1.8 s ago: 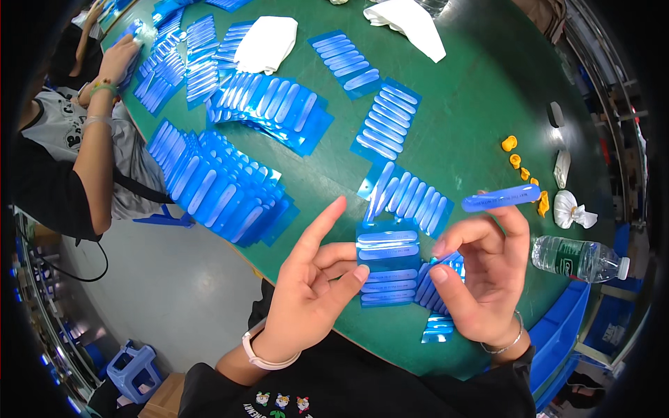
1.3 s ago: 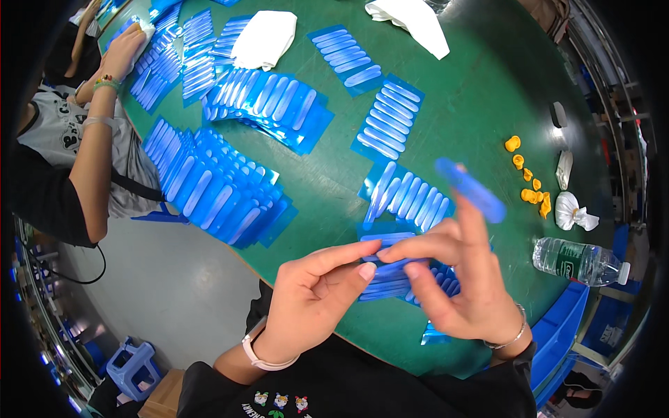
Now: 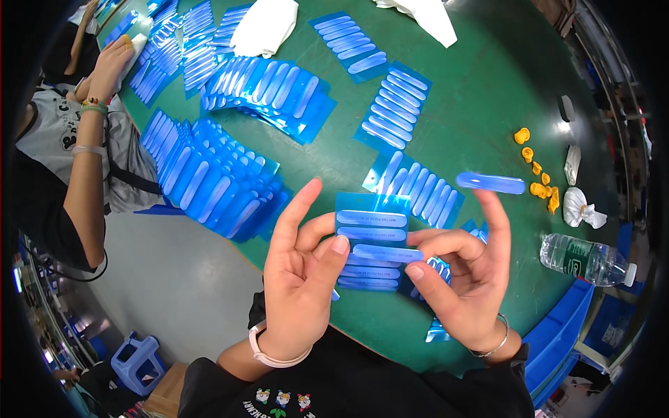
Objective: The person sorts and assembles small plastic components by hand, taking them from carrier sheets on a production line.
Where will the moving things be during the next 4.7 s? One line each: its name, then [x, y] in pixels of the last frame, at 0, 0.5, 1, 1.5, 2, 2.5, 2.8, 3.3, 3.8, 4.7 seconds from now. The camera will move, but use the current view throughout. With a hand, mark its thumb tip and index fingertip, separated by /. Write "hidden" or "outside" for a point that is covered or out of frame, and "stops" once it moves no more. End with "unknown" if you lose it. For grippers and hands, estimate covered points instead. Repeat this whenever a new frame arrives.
blue carrier sheet with strips: [371, 242] [379, 240] [379, 239] [365, 244] [375, 245] [381, 247] [378, 244] [379, 240] [343, 245] [331, 263]
blue oblong plastic strip: [490, 183] [479, 176] [470, 185] [465, 178] [450, 185] [442, 178] [449, 172] [449, 173] [433, 224] [393, 296]
blue oblong plastic strip: [387, 253] [386, 248] [380, 248] [365, 251] [377, 251] [382, 255] [378, 252] [380, 251] [338, 226] [323, 248]
left hand: [344, 243]/[317, 185] [353, 257]/[320, 193] [355, 257]/[319, 195] [339, 250]/[296, 195] [348, 257]/[303, 197] [354, 262]/[307, 194] [351, 258]/[310, 195] [362, 257]/[332, 199] [341, 260]/[344, 225] [337, 315]/[331, 245]
right hand: [409, 271]/[475, 185] [412, 254]/[468, 176] [404, 256]/[455, 187] [404, 265]/[455, 181] [406, 261]/[440, 188] [408, 263]/[433, 189] [406, 258]/[438, 182] [405, 254]/[438, 180] [419, 257]/[421, 226] [406, 314]/[396, 291]

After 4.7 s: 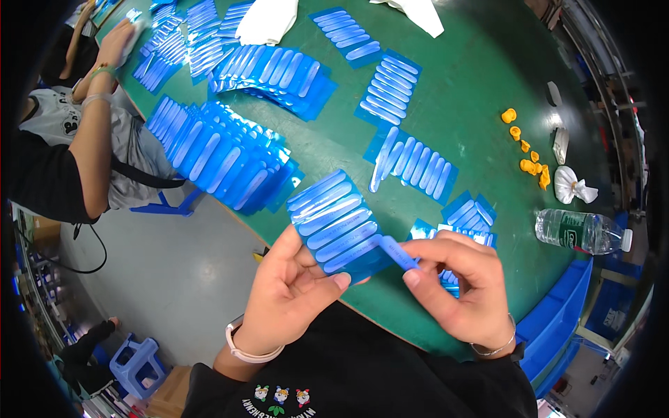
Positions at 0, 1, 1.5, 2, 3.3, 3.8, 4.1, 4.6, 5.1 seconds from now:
blue carrier sheet with strips: [336, 226] [339, 226] [347, 231] [351, 228] [347, 226] [364, 243] [364, 254] [372, 256] [379, 253]
blue oblong plastic strip: [397, 253] [431, 245] [389, 265] [374, 269] [376, 267] [414, 250] [414, 254] [420, 251] [423, 248]
blue oblong plastic strip: [328, 212] [328, 208] [340, 209] [347, 211] [344, 222] [341, 240] [343, 252] [352, 259] [356, 258]
left hand: [344, 278]/[335, 209] [347, 274]/[324, 206] [357, 288]/[334, 209] [358, 284]/[339, 208] [358, 283]/[316, 201] [327, 267]/[333, 243] [339, 269]/[331, 239] [347, 269]/[340, 238] [347, 270]/[344, 255]
right hand: [412, 272]/[401, 246] [431, 257]/[423, 242] [409, 269]/[418, 249] [391, 269]/[399, 257] [390, 264]/[395, 264] [417, 238]/[412, 230] [414, 241]/[409, 229] [417, 257]/[404, 245] [424, 249]/[412, 243]

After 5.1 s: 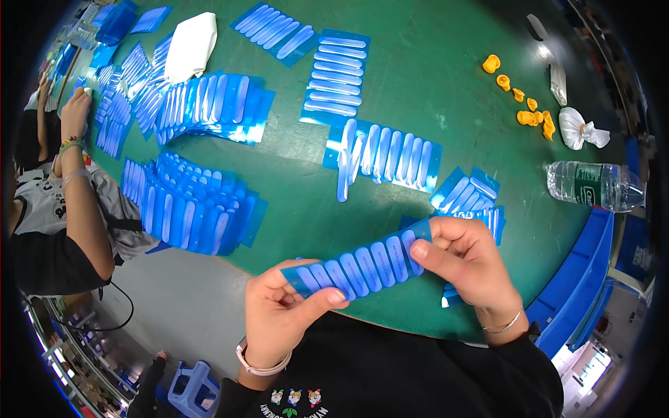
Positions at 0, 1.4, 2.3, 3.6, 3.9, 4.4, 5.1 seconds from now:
blue carrier sheet with strips: [363, 269] [363, 292] [363, 334] [405, 318] [403, 303] [482, 115] [482, 116]
blue oblong plastic strip: [412, 253] [408, 266] [402, 322] [444, 311] [475, 249] [505, 137] [507, 137]
blue oblong plastic strip: [339, 279] [338, 302] [337, 335] hidden hidden [478, 112] [477, 112]
left hand: [334, 291]/[328, 275] [334, 314]/[327, 299] [356, 343]/[353, 336] [411, 325]/[406, 318] [395, 322]/[391, 304] [313, 288]/[314, 282] [348, 298]/[347, 282]
right hand: [412, 256]/[399, 250] [412, 288]/[400, 277] [391, 349]/[382, 330] [424, 321]/[426, 312] [435, 304]/[439, 284] [502, 117]/[516, 99] [422, 188]/[430, 156]

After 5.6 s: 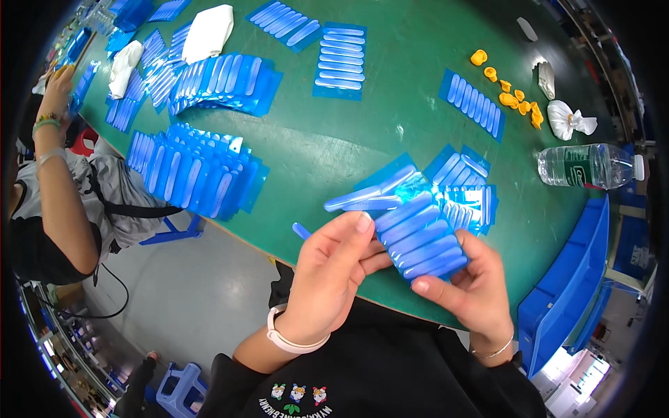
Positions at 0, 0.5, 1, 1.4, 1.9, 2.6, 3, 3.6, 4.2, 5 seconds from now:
blue carrier sheet with strips: [411, 225] [408, 287] [413, 305] [405, 310] [406, 327] [396, 250] [408, 252] [395, 240] [416, 251] [413, 246]
blue oblong plastic strip: [350, 199] [386, 253] [428, 220] [403, 210] [452, 189] [507, 178] [472, 175] [410, 244] [460, 175] [459, 171]
blue oblong plastic strip: hidden hidden [408, 281] [416, 272] [428, 259] [555, 246] [539, 208] [526, 316] [509, 161] [514, 159]
blue oblong plastic strip: [371, 204] hidden hidden hidden hidden [369, 248] [393, 254] [385, 263] [424, 248] [415, 245]
left hand: [362, 218]/[389, 209] [401, 277]/[398, 277] [412, 294]/[403, 296] [416, 296]/[407, 291] [392, 322]/[389, 323] [376, 254]/[383, 235] [396, 271]/[401, 248] [366, 227]/[380, 238] [380, 237]/[401, 246] [399, 258]/[408, 242]
right hand: [412, 284]/[425, 259] [428, 267]/[441, 230] [430, 252]/[435, 219] [413, 279]/[416, 203] [438, 262]/[456, 188] [415, 274]/[527, 208] [413, 270]/[551, 215] [400, 289]/[456, 251] [448, 248]/[514, 169] unknown

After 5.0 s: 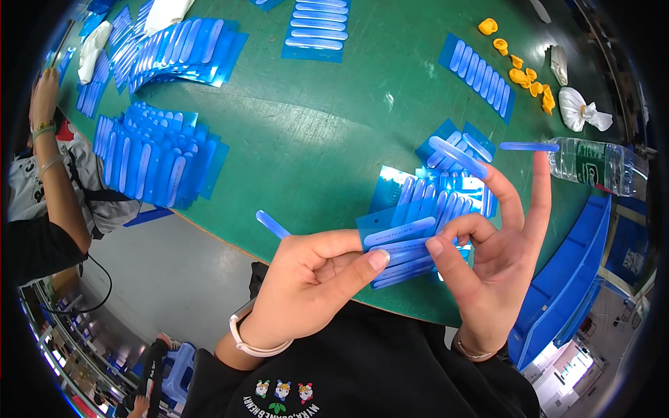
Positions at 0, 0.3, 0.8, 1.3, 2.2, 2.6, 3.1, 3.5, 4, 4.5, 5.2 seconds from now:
blue carrier sheet with strips: [398, 247] [400, 248] [398, 245] [398, 247] [400, 244] [396, 243] [394, 236] [400, 242] [421, 281] [431, 230] [432, 209]
blue oblong plastic strip: [462, 158] [462, 156] [524, 133] [471, 134] [471, 138] [464, 133] [458, 142] [440, 155] [483, 146] [529, 143] [511, 122]
blue oblong plastic strip: [530, 148] [533, 147] [576, 177] [536, 146] [545, 153] [532, 147] [524, 153] [524, 151] [527, 156] [543, 157] [525, 139]
blue oblong plastic strip: [400, 247] [401, 245] [401, 238] [399, 239] [403, 237] [400, 233] [398, 236] [405, 239] [421, 281] [388, 245] [389, 202]
left hand: [381, 259]/[393, 239] [378, 254]/[389, 246] [375, 249]/[384, 232] [377, 252]/[388, 231] [383, 238]/[386, 243] [381, 239]/[385, 235] [385, 236]/[389, 223] [388, 241]/[394, 235] [401, 272]/[409, 258] [375, 261]/[375, 245] [405, 225]/[404, 212]

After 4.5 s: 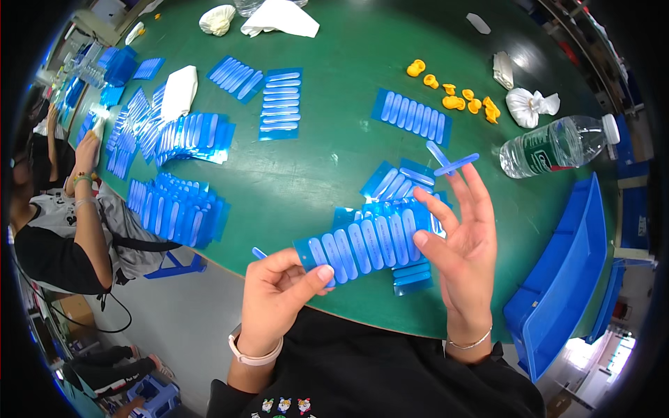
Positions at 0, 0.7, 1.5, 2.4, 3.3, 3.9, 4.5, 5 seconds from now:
blue carrier sheet with strips: [366, 243] [367, 229] [376, 233] [365, 241] stops
blue oblong plastic strip: [440, 158] [429, 147] [431, 147] [418, 155] stops
blue oblong plastic strip: [457, 164] [445, 156] [449, 156] [437, 167] stops
blue oblong plastic strip: [333, 257] [333, 228] [347, 235] [332, 241] [331, 236] stops
left hand: [329, 271]/[330, 261] [347, 243]/[349, 235] [357, 252]/[361, 238] [359, 247]/[355, 248] [355, 234]/[352, 239] [350, 230]/[352, 236] [366, 245]/[362, 238] [369, 245]/[366, 239]
right hand: [420, 237]/[463, 162] [422, 227]/[454, 158] [429, 218]/[459, 159] [422, 229]/[450, 166] [421, 229]/[448, 167] [420, 233]/[450, 165] [419, 230]/[450, 165] [421, 226]/[451, 164]

